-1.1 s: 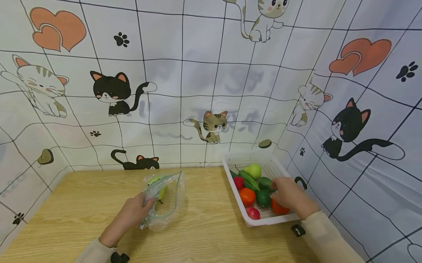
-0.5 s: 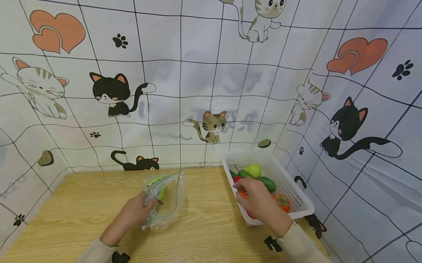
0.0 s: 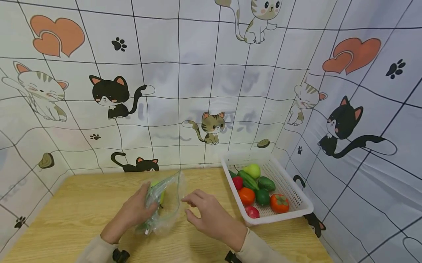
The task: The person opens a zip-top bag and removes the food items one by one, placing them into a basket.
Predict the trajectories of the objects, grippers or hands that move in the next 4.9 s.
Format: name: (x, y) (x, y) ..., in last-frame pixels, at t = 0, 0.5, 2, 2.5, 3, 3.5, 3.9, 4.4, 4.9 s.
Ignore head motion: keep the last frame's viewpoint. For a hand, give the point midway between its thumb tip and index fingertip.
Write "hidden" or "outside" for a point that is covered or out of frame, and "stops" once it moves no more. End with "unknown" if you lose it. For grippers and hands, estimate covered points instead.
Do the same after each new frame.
clear zip-top bag: (162, 202) (161, 207) (161, 210) (163, 210) (163, 210) (162, 213) (161, 214) (161, 207) (162, 202)
green pear: (157, 192) (162, 199) (169, 201) (172, 201) (172, 200) (167, 201) (163, 200) (174, 184) (190, 184)
left hand: (155, 192) (159, 197) (163, 201) (164, 198) (163, 196) (159, 197) (159, 196) (155, 193) (154, 191)
right hand: (186, 207) (170, 207) (172, 202) (175, 201) (173, 199) (169, 201) (165, 202) (176, 185) (190, 184)

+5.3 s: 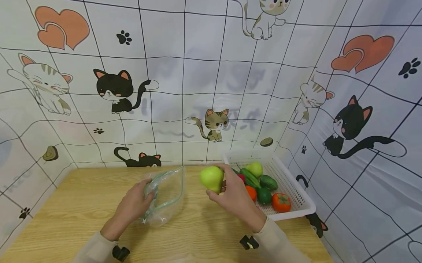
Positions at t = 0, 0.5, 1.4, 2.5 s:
green pear: (212, 178) (241, 176) (265, 197) (264, 202)
right hand: (213, 179) (243, 175) (266, 197) (267, 203)

